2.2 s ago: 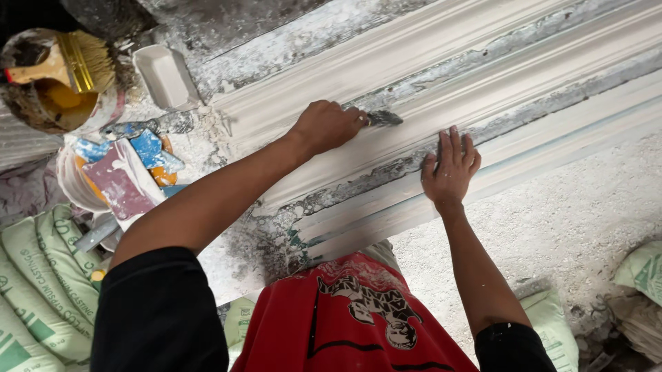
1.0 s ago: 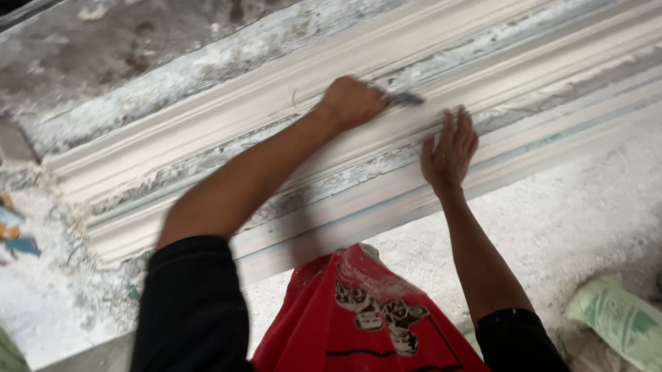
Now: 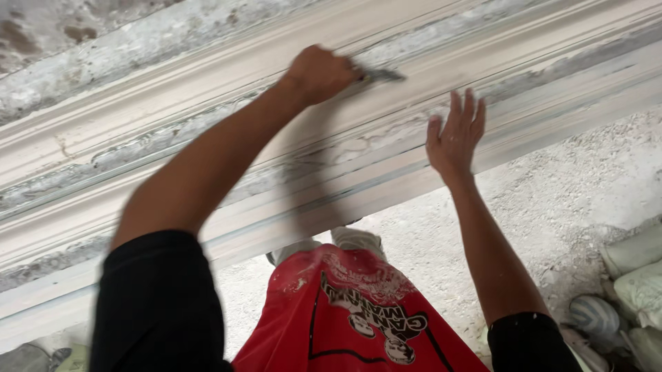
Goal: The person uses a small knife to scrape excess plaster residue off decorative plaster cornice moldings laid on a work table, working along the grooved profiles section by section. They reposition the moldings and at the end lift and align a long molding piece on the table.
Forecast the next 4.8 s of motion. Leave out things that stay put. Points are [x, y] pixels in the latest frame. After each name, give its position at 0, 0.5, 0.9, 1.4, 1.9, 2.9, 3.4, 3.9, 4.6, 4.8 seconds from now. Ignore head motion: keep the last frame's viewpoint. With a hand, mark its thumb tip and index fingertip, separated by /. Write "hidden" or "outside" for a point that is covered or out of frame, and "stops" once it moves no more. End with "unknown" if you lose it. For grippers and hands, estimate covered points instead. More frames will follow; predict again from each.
small metal putty knife: [373, 74] [446, 49] [426, 64] [499, 44] [584, 7] outside outside outside outside [661, 36]
left hand: [343, 76]/[352, 73] [419, 51]/[415, 54] [397, 70]/[407, 62] [470, 49]/[480, 44] [552, 14]/[556, 12] outside outside outside/[658, 1] outside outside
right hand: [432, 117]/[451, 95] [419, 119]/[439, 94] [400, 136]/[423, 106] [563, 82]/[578, 59] [604, 66]/[614, 42] [658, 36]/outside [654, 40]/outside [655, 41]/[660, 21] outside outside

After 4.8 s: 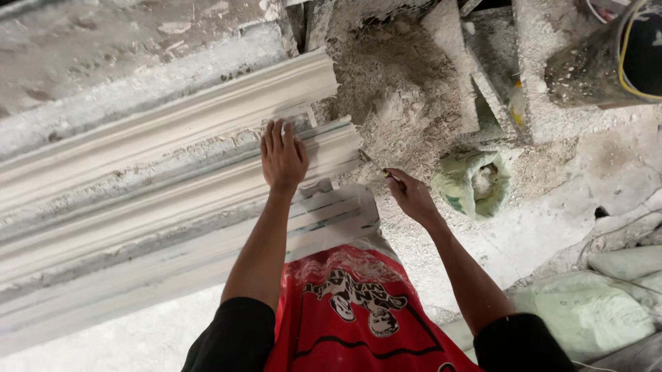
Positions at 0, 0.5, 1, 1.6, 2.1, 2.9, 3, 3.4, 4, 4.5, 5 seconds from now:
small metal putty knife: [379, 168] [374, 163] [379, 138] [359, 108] [365, 97] [345, 79] [334, 78] [343, 52] [363, 51] [368, 35] [221, 278]
left hand: [297, 135]/[289, 119] [292, 140]/[285, 123] [296, 139]/[280, 115] [302, 147]/[288, 122] [307, 154]/[295, 128] [310, 154]/[296, 128] [310, 153]/[296, 128] [312, 151]/[298, 127] [316, 145]/[301, 121] [326, 120]/[310, 97] [237, 283]/[241, 275]
right hand: [390, 184]/[388, 175] [384, 171]/[382, 162] [389, 150]/[385, 145] [371, 124]/[369, 119] [373, 102]/[370, 96] [356, 94]/[359, 89] [346, 92]/[350, 83] [352, 64]/[347, 51] [364, 61]/[367, 62] [381, 58]/[384, 39] [270, 269]/[265, 254]

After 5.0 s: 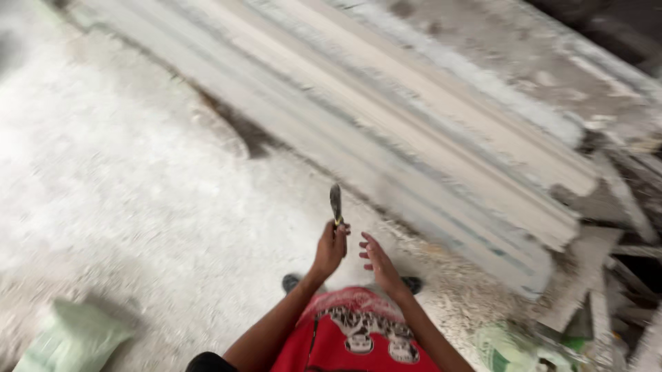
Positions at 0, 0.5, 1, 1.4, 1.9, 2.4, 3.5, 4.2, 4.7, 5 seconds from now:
small metal putty knife: [336, 210] [239, 220] [158, 152] [104, 59] outside outside outside outside outside outside
left hand: [345, 225]/[346, 224] [246, 233]/[238, 233] [166, 165]/[158, 162] [115, 72]/[105, 68] outside outside outside outside outside outside
right hand: [369, 243]/[363, 231] [281, 221]/[288, 220] [251, 179]/[268, 182] [161, 66]/[173, 86] outside outside [174, 2]/outside [181, 4]/outside [179, 58]/[205, 63] [170, 52]/[202, 63]

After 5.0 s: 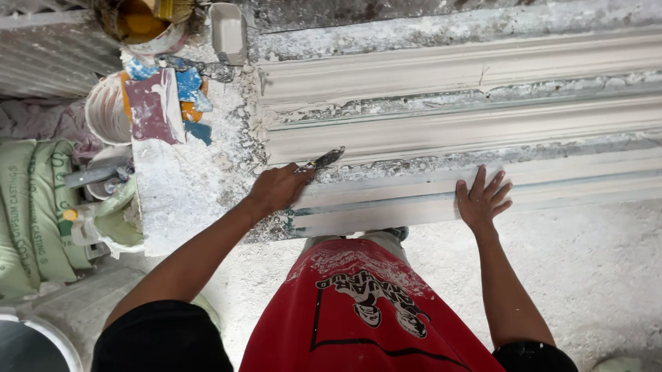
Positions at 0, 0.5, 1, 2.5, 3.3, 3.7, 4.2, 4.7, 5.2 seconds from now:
small metal putty knife: [320, 162] [328, 162] [359, 159] [457, 139] [486, 144] [499, 145] [572, 131] [557, 122] [557, 121]
left hand: [302, 182]/[311, 172] [312, 181]/[319, 174] [343, 176]/[349, 170] [438, 156]/[442, 150] [475, 160]/[478, 156] [488, 162]/[490, 156] [554, 149]/[551, 145] [538, 139]/[537, 134] [539, 137]/[539, 131]
right hand: [457, 178]/[483, 163] [452, 182]/[477, 166] [447, 182]/[473, 165] [526, 162]/[561, 146] [511, 169]/[547, 151] [509, 176]/[539, 158] [493, 185]/[518, 165] [624, 159]/[658, 141] [614, 158]/[642, 140]

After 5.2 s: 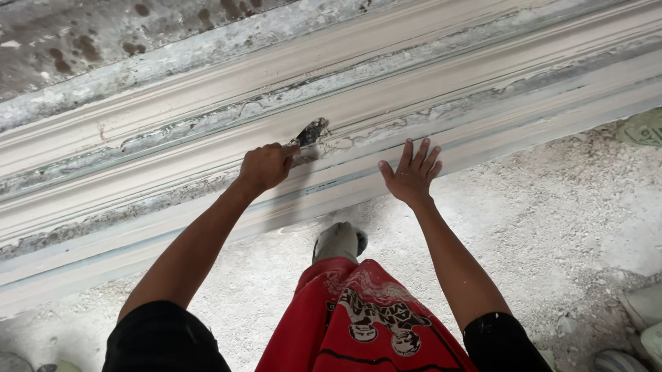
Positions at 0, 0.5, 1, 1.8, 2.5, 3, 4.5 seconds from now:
small metal putty knife: [306, 137] [328, 132] [361, 129] [394, 131] [454, 110] [456, 109] [489, 105]
left hand: [289, 157]/[295, 150] [308, 154]/[314, 146] [344, 153]/[348, 143] [381, 152]/[387, 144] [437, 131]/[442, 125] [442, 127]/[447, 121] [481, 121]/[484, 113]
right hand: [378, 160]/[410, 135] [376, 165]/[407, 141] [376, 183]/[398, 158] [460, 124]/[485, 102] [473, 127]/[486, 108] [546, 89]/[560, 68] [627, 74]/[651, 53]

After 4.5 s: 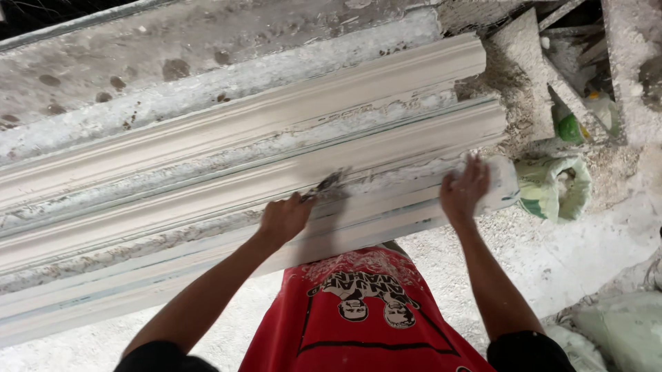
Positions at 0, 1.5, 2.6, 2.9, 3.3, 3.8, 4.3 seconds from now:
small metal putty knife: [322, 187] [415, 158] [464, 144] [471, 142] [342, 184] [256, 271] [150, 349]
left hand: [310, 204]/[319, 194] [397, 183]/[403, 174] [454, 165]/[450, 160] [461, 164]/[461, 161] [338, 214]/[336, 193] [264, 288]/[250, 280] [163, 362]/[160, 350]
right hand: [452, 165]/[472, 148] [463, 156]/[481, 139] [466, 155]/[485, 139] [471, 153]/[490, 136] [482, 147]/[491, 127] [318, 184]/[319, 175] [178, 268]/[184, 264]

